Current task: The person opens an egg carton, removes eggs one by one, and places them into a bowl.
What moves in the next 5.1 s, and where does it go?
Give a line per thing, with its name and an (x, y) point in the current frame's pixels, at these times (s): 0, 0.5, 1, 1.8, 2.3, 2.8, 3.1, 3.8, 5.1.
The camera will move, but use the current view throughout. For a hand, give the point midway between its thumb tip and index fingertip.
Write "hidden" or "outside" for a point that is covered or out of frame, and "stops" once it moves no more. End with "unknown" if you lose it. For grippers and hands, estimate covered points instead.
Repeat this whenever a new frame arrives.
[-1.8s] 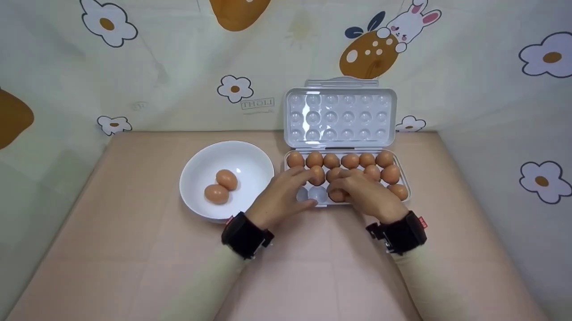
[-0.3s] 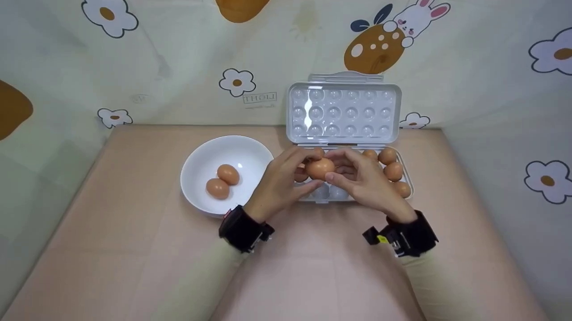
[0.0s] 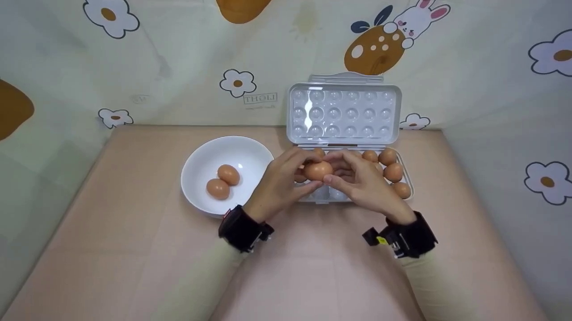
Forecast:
brown egg: (318, 169) (312, 170) (289, 159) (250, 158) (245, 165) (242, 169) (241, 170) (245, 174) (245, 174)
left hand: (319, 173) (312, 172) (289, 163) (249, 161) (243, 167) (241, 173) (242, 173) (260, 165) (316, 186)
right hand: (318, 172) (325, 167) (331, 166) (332, 168) (331, 169) (332, 168) (331, 169) (337, 170) (351, 181)

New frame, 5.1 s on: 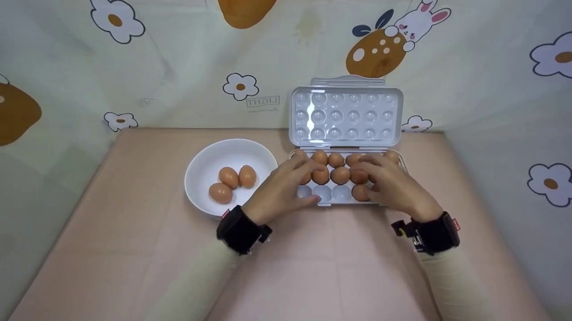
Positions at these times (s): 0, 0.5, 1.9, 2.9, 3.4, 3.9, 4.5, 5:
brown egg: (360, 192) (360, 193) (346, 175) (325, 178) (319, 174) (293, 164) (258, 160) (247, 174)
left hand: (318, 188) (319, 191) (318, 182) (324, 181) (318, 177) (294, 168) (258, 165) (246, 178)
right hand: (353, 183) (350, 192) (346, 178) (326, 177) (330, 173) (338, 168) (345, 167) (344, 168)

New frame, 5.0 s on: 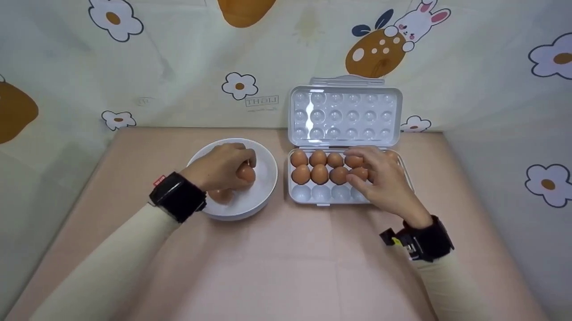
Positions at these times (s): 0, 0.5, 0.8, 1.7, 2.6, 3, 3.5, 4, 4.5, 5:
brown egg: (246, 174) (240, 185) (240, 188) (244, 192) stops
brown egg: hidden hidden hidden hidden (380, 191) (380, 191) (379, 192) (381, 191) (365, 175) (342, 172)
left hand: (245, 177) (236, 188) (235, 190) (242, 192) (294, 186) (318, 201) (325, 210) (324, 208) (324, 195) (321, 184)
right hand: (343, 168) (344, 168) (343, 168) (343, 168) (375, 190) (380, 192) (380, 197) (379, 196) (363, 179) (339, 176)

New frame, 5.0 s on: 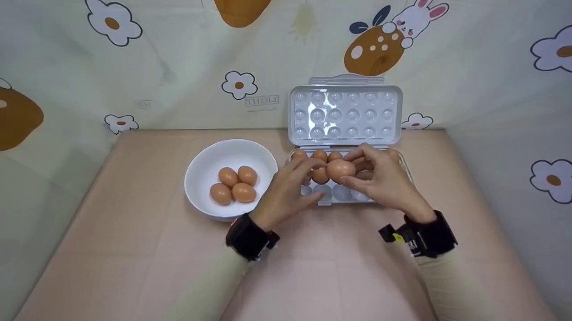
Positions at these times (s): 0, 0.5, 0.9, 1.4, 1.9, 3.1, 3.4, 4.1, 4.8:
brown egg: (341, 170) (328, 179) (327, 179) (314, 174) (277, 162) (258, 180) stops
left hand: (321, 182) (326, 182) (325, 182) (314, 177) (278, 167) (254, 184) (253, 185) (261, 179) (300, 182)
right hand: (339, 174) (328, 181) (327, 181) (335, 172) (346, 166) (347, 168) (347, 169) (349, 168) (375, 172)

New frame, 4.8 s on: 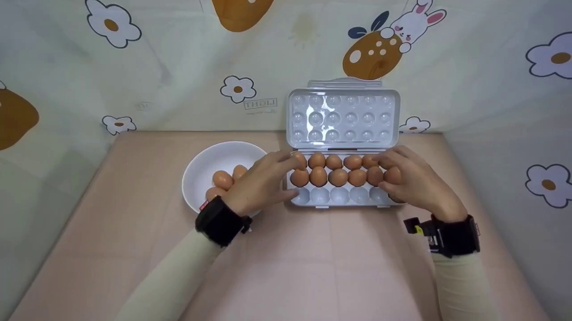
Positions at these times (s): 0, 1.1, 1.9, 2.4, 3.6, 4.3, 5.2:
brown egg: (396, 197) (398, 194) (397, 194) (391, 183) (328, 187) (305, 173) (228, 156)
left hand: (298, 185) (324, 201) (323, 202) (321, 196) (327, 189) (304, 175) (226, 159)
right hand: (373, 175) (391, 194) (398, 197) (382, 183) (328, 186) (334, 178) (338, 177)

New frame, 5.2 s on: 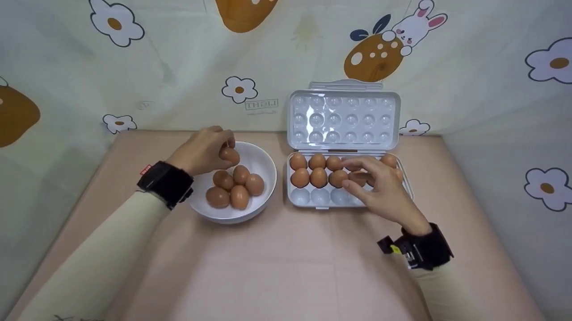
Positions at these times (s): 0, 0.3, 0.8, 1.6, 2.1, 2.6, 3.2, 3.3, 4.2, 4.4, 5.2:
brown egg: (230, 156) (227, 162) (224, 169) stops
left hand: (227, 159) (224, 162) (222, 168) (229, 170) (264, 169) (284, 185) (286, 190) (286, 191) (281, 183) (283, 181) (296, 180)
right hand: (338, 178) (339, 176) (339, 177) (337, 179) (324, 180) (308, 177) (299, 178) (298, 179) (294, 180) (295, 176) (304, 179)

